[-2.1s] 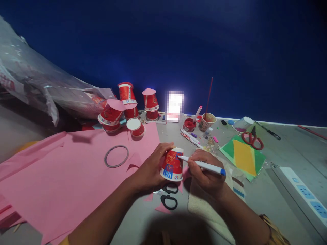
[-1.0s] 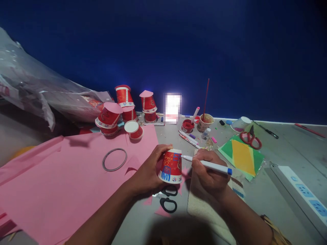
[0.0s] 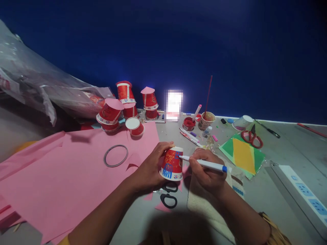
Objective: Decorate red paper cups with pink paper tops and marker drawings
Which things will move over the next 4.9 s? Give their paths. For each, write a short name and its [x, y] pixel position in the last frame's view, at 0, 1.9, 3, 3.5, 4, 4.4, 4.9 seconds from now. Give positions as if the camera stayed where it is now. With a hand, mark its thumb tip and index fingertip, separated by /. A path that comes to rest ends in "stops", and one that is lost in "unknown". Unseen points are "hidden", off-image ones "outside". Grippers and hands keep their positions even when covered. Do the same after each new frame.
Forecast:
red paper cup with blue drawings: [172, 164] [182, 149] [166, 155] [167, 158] stops
white marker with blue end: [204, 163] [210, 147] [202, 169] [194, 175] [194, 176] [192, 175] [197, 174]
left hand: [177, 179]/[174, 146] [168, 172]/[166, 135] [165, 170]/[168, 142] [167, 174]/[171, 143] [172, 177]/[172, 144] [171, 176]/[172, 145] [174, 176]/[173, 143]
right hand: [193, 158]/[191, 164] [193, 146]/[195, 142] [190, 166]/[189, 168] [180, 169]/[178, 172] [180, 170]/[178, 173] [180, 170]/[177, 174] [183, 169]/[181, 172]

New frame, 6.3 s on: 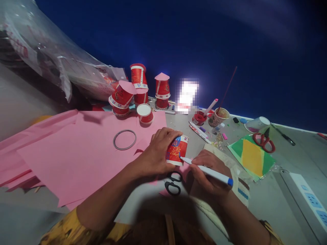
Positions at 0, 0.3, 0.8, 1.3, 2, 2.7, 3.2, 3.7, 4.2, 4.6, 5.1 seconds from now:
white marker with blue end: [207, 170] [206, 172] [210, 170] [210, 170] [217, 171] [213, 175] [211, 176] [207, 177] [210, 177] [216, 175] [214, 174]
right hand: [193, 163]/[191, 167] [192, 164]/[190, 170] [195, 163]/[194, 167] [196, 162]/[193, 167] [200, 163]/[199, 169] [197, 167]/[195, 176] [195, 168]/[192, 175] [192, 169]/[189, 179] [195, 168]/[193, 177] [200, 167]/[199, 175] [198, 165]/[196, 170]

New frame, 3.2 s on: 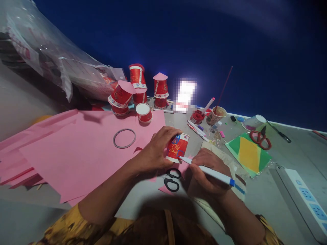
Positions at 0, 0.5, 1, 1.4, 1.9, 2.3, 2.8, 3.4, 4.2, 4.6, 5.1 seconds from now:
white marker with blue end: [207, 170] [203, 171] [206, 171] [212, 169] [209, 168] [207, 169] [213, 168] [214, 167] [210, 169] [211, 169] [213, 142]
left hand: [180, 164]/[184, 134] [178, 164]/[183, 133] [176, 162]/[182, 132] [175, 160]/[181, 130] [175, 159]/[185, 133] [180, 162]/[185, 133] [183, 165]/[184, 133] [183, 166]/[185, 134] [181, 164]/[184, 133] [177, 161]/[183, 132] [178, 167]/[183, 130]
right hand: [192, 163]/[189, 169] [189, 164]/[186, 173] [192, 163]/[190, 172] [197, 162]/[195, 169] [194, 160]/[192, 165] [191, 161]/[186, 169] [198, 160]/[196, 167] [198, 160]/[196, 164] [196, 161]/[195, 170] [198, 162]/[196, 169] [203, 138]/[201, 134]

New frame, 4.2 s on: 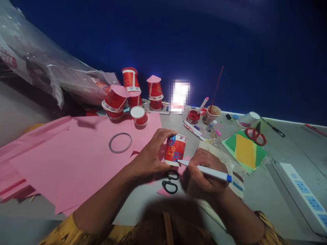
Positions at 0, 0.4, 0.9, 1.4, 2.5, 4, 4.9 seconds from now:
red paper cup with blue drawings: [175, 150] [175, 149] [176, 154] [177, 160] [168, 134] [175, 146] [174, 146]
white marker with blue end: [205, 169] [206, 170] [209, 142] [201, 149] hidden [191, 144] [188, 144]
left hand: [177, 166]/[179, 134] [174, 163]/[178, 134] [175, 170]/[179, 132] [174, 172]/[188, 141] [174, 145]/[161, 124] [166, 157]/[174, 130] [175, 163]/[167, 123]
right hand: [192, 163]/[190, 171] [193, 164]/[192, 170] [198, 139]/[196, 135] [189, 148]/[190, 144] unknown

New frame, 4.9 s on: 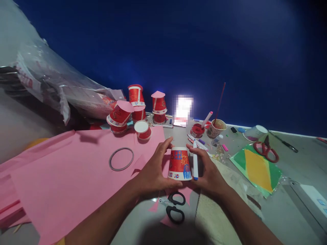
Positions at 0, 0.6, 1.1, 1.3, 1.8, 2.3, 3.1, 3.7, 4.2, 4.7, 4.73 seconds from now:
red paper cup with blue drawings: [180, 163] [175, 162] [178, 165] [178, 166] [178, 166] [178, 165] [178, 165] [180, 161] [184, 165] [186, 170] [186, 170]
white marker with blue end: [195, 161] [214, 170] [205, 175] [203, 174] [202, 173] [205, 173] [205, 171] [219, 162] [225, 162] [225, 167] [226, 167]
left hand: [182, 185]/[172, 138] [179, 175]/[177, 148] [179, 180]/[181, 152] [179, 181]/[180, 152] [179, 181]/[181, 152] [180, 181]/[181, 152] [181, 180]/[181, 152] [171, 176]/[176, 147] [181, 184]/[178, 148] [188, 190]/[182, 151] [188, 190]/[182, 151]
right hand: [184, 177]/[189, 151] [201, 168]/[196, 161] [194, 169]/[191, 167] [192, 169]/[188, 166] [191, 169]/[187, 166] [193, 168]/[188, 167] [194, 165]/[189, 164] [206, 157]/[205, 156] [213, 157]/[212, 156] [210, 162]/[209, 163] [210, 162]/[208, 163]

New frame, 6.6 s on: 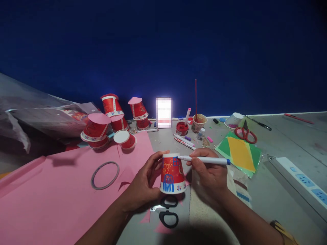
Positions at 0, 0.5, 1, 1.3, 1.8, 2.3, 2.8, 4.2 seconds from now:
red paper cup with blue drawings: [172, 173] [172, 173] [172, 173] [171, 170] [165, 161] [158, 154] [153, 158] [144, 151]
white marker with blue end: [204, 160] [207, 158] [207, 158] [208, 157] [202, 151] [182, 156] [179, 161] [183, 150]
left hand: [170, 192]/[166, 154] [171, 194]/[165, 154] [171, 193]/[166, 154] [170, 193]/[165, 153] [165, 175]/[159, 149] [163, 168]/[151, 144] [162, 166]/[148, 144] [149, 157]/[134, 136]
right hand: [191, 157]/[191, 158] [193, 156]/[192, 157] [194, 156]/[193, 156] [196, 154]/[195, 157] [191, 149]/[189, 146] [184, 162]/[173, 149] [181, 165]/[172, 157] [175, 149]/[178, 155]

